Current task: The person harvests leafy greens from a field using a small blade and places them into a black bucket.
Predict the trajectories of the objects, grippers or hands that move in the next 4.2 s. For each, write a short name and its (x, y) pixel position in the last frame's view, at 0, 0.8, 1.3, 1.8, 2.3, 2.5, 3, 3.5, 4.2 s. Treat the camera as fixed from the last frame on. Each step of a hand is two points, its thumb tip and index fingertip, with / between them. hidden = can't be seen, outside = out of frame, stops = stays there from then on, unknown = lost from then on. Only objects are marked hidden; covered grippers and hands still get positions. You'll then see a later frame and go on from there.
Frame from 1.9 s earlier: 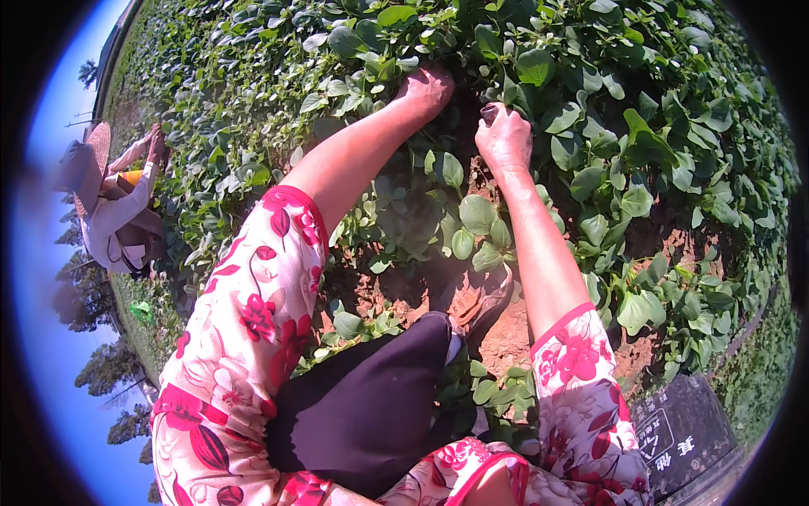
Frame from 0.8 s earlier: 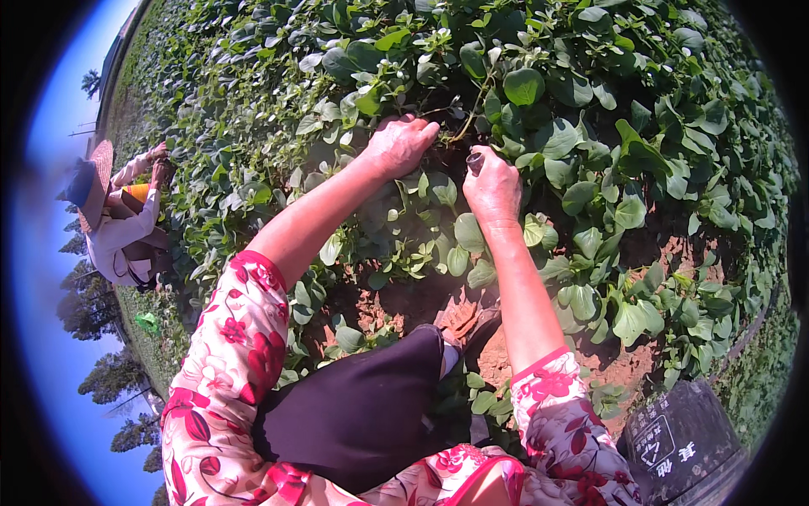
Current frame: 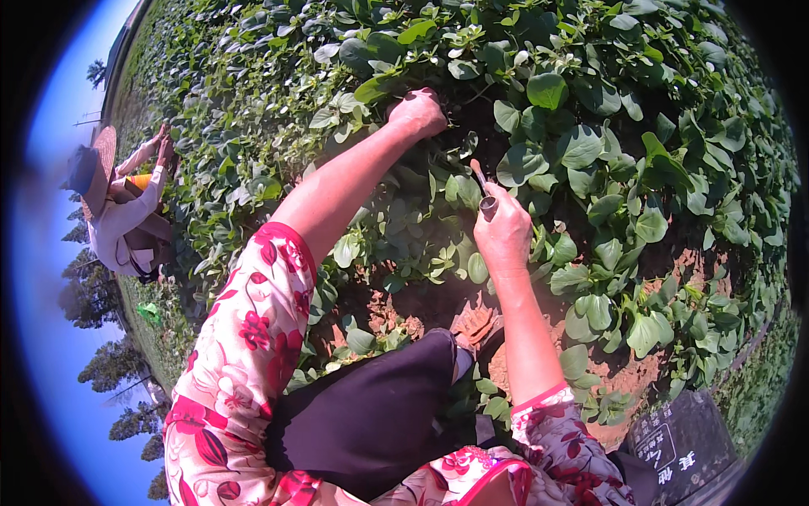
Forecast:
small metal weeding blade: (482, 180) (521, 167) (562, 142) (550, 203) (529, 175) (568, 171) (561, 171) (547, 177) (561, 223)
small bunch of greens with roots: (436, 101) (508, 126) (477, 98) (499, 129) (500, 119) (458, 102) (523, 118) (520, 108) (518, 154)
left hand: (436, 119)/(431, 115) (480, 122)/(481, 119) (454, 101)/(453, 97) (495, 141)/(521, 143) (487, 135)/(484, 132) (448, 118)/(446, 118) (503, 136)/(503, 133) (515, 129)/(511, 129) (497, 154)/(511, 138)
right hand: (487, 200)/(488, 183) (520, 168)/(521, 152) (562, 162)/(569, 150) (557, 225)/(565, 209) (535, 191)/(533, 174) (571, 193)/(573, 181) (562, 189)/(567, 176) (555, 189)/(552, 166) (579, 265)/(584, 248)

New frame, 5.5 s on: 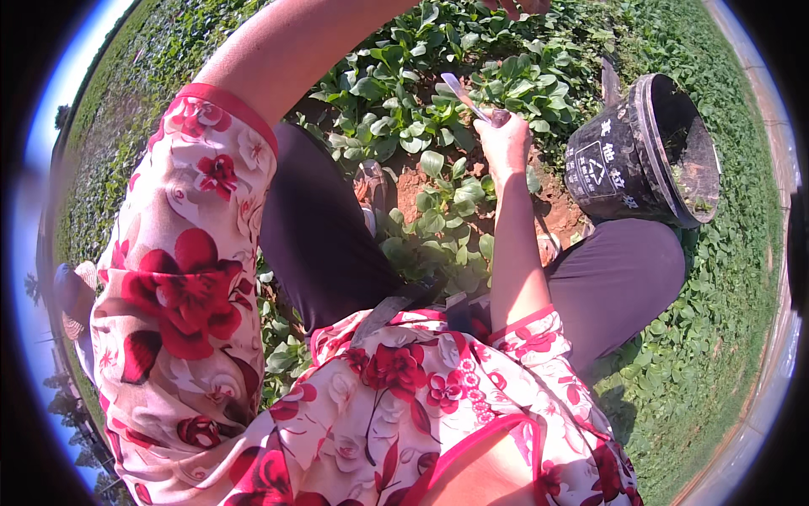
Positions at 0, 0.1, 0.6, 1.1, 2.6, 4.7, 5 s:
small metal weeding blade: (469, 102) (467, 86) (433, 71) (343, 110) (313, 163) (329, 173) (333, 178)
left hand: (540, 8)/(544, 1) (448, 2)/outside (314, 49)/(321, 47) (275, 100)/(281, 101) (301, 195)/(301, 193) (301, 193)/(304, 190) (304, 201)/(305, 199)
right hand: (469, 122)/(477, 118) (477, 109)/(484, 103) (453, 93)/(460, 83) (358, 117)/(364, 108) (329, 162)/(325, 160) (341, 174)/(337, 171) (341, 180)/(337, 176)

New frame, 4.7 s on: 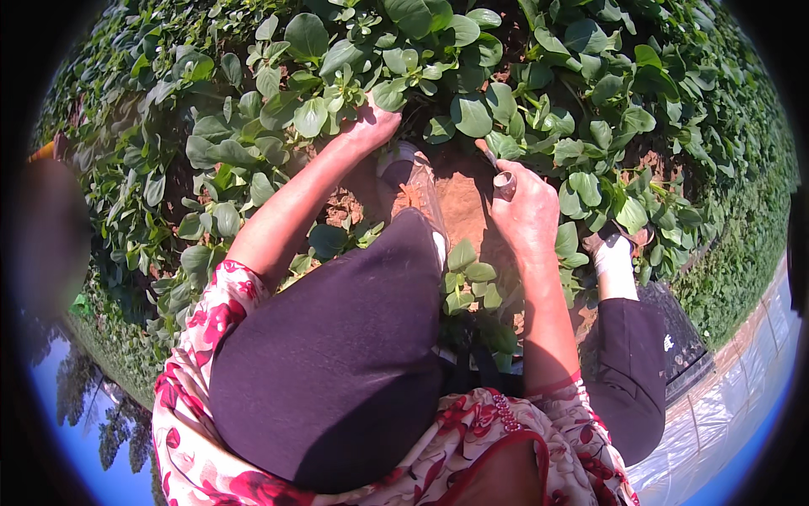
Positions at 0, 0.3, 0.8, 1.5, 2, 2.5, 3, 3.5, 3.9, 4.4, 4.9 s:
small metal weeding blade: (488, 154) (481, 156) (482, 164) (468, 159) (445, 162) (494, 70) (496, 77) (480, 105) (470, 99) (474, 98) (465, 99)
leafy bunch of greens with long stem: hidden hidden (409, 126) (418, 125) (409, 119) (438, 126) (432, 107) (418, 94) (428, 85) (419, 79) (418, 75)
left hand: (400, 99)/(404, 92) (394, 107)/(395, 102) (406, 118)/(399, 107) (405, 116)/(413, 91) (393, 123)/(406, 100) (421, 116)/(421, 107) (416, 109)/(415, 97) (412, 79)/(415, 70) (418, 75)/(416, 53) (407, 63)/(407, 51) (403, 60)/(406, 54)
right hand: (505, 182)/(501, 167) (493, 175)/(490, 159) (496, 189)/(494, 171) (467, 168)/(470, 155) (456, 168)/(452, 141) (508, 122)/(509, 93) (517, 132)/(522, 108) (510, 150)/(507, 126) (491, 145)/(483, 117) (475, 115)/(481, 102) (469, 109)/(469, 100)

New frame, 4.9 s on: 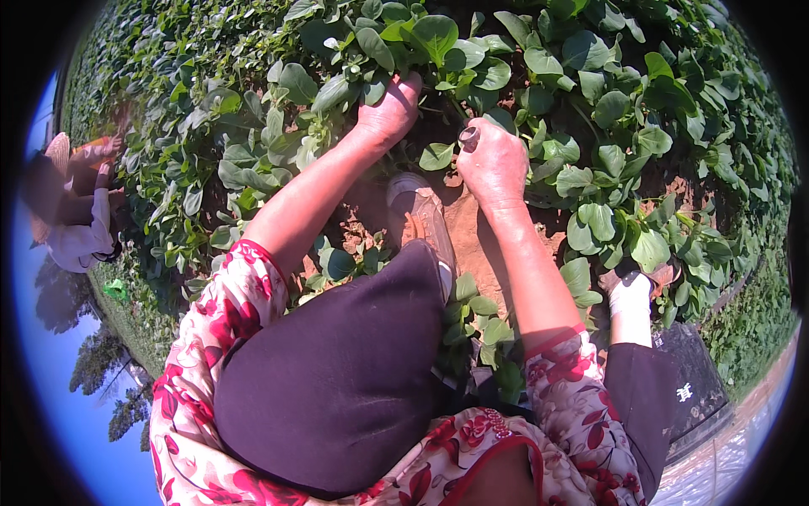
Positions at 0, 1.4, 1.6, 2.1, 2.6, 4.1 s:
small metal weeding blade: (465, 129) (462, 129) (472, 120) (450, 151) (450, 138) (427, 139)
leafy bunch of greens with long stem: (425, 106) (426, 166) (427, 157) (420, 136) (440, 187) (383, 138)
left hand: (409, 93)/(412, 86) (408, 150)/(420, 110) (400, 143)/(401, 130) (399, 126)/(396, 132) (423, 186)/(424, 171) (360, 107)/(360, 110)
right hand: (468, 139)/(469, 130) (488, 165)/(479, 142) (499, 159)/(495, 137) (465, 165)/(456, 146) (474, 164)/(464, 143) (423, 144)/(422, 130)

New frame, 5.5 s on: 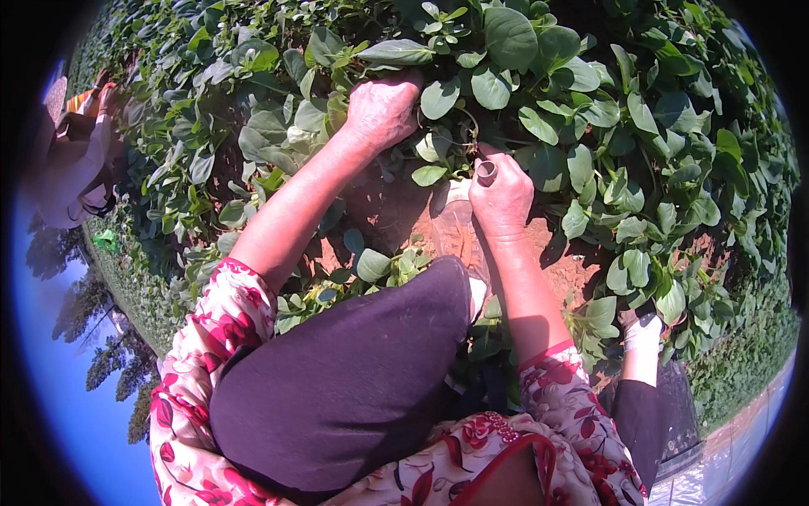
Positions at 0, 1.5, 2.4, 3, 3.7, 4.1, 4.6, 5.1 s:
small metal weeding blade: (482, 159) (475, 137) (462, 113) (465, 118) (459, 118) (472, 131) (499, 184) (511, 175)
leafy bunch of greens with long stem: (436, 137) (402, 129) (412, 131) (387, 112) (325, 78) (248, 90) (426, 173) (384, 138)
left hand: (415, 115)/(406, 98) (394, 104)/(386, 110) (395, 94)/(390, 80) (384, 84)/(378, 79) (301, 82)/(313, 54) (183, 82)/(227, 31) (411, 176)/(419, 154) (377, 133)/(380, 128)
right hand: (486, 172)/(487, 156) (486, 153)/(481, 131) (494, 140)/(492, 128) (496, 147)/(484, 130) (500, 157)/(501, 142) (512, 176)/(508, 156) (544, 221)/(529, 197) (544, 219)/(531, 192)

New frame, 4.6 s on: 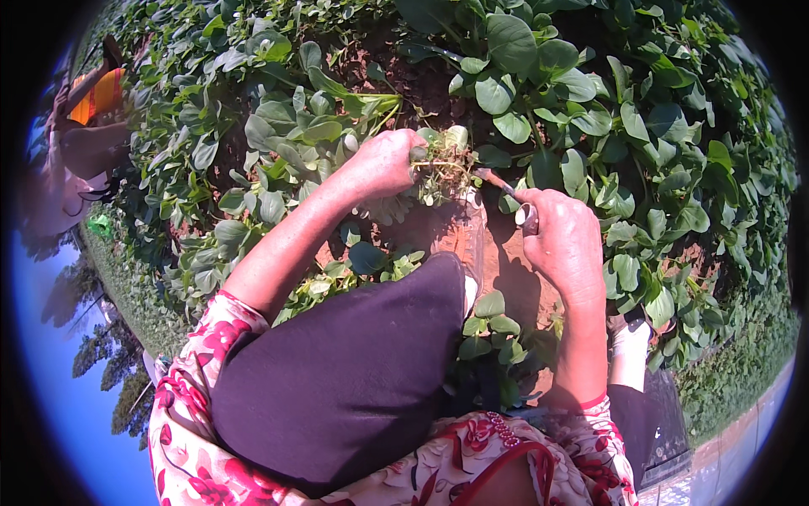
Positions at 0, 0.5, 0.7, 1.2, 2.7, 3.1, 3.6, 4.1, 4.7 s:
small metal weeding blade: (498, 183) (510, 175) (464, 221) (518, 180) (492, 195) (490, 173) (464, 87) (483, 82) (506, 81)
leafy bunch of greens with long stem: (427, 171) (390, 133) (395, 126) (442, 169) (417, 175) (409, 180) (445, 154) (430, 80) (436, 72)
left hand: (413, 172)/(422, 152) (384, 127)/(386, 124) (396, 112)/(394, 102) (421, 171)/(417, 160) (424, 151)/(423, 139) (411, 169)/(410, 169) (422, 142)/(424, 132) (446, 76)/(440, 76) (440, 52)/(436, 51)
right hand: (539, 222)/(526, 197) (540, 219)/(528, 192) (507, 256)/(493, 231) (560, 233)/(548, 206) (509, 239)/(504, 207) (512, 208)/(502, 180) (479, 102)/(482, 98) (501, 98)/(499, 90) (529, 126)/(535, 111)

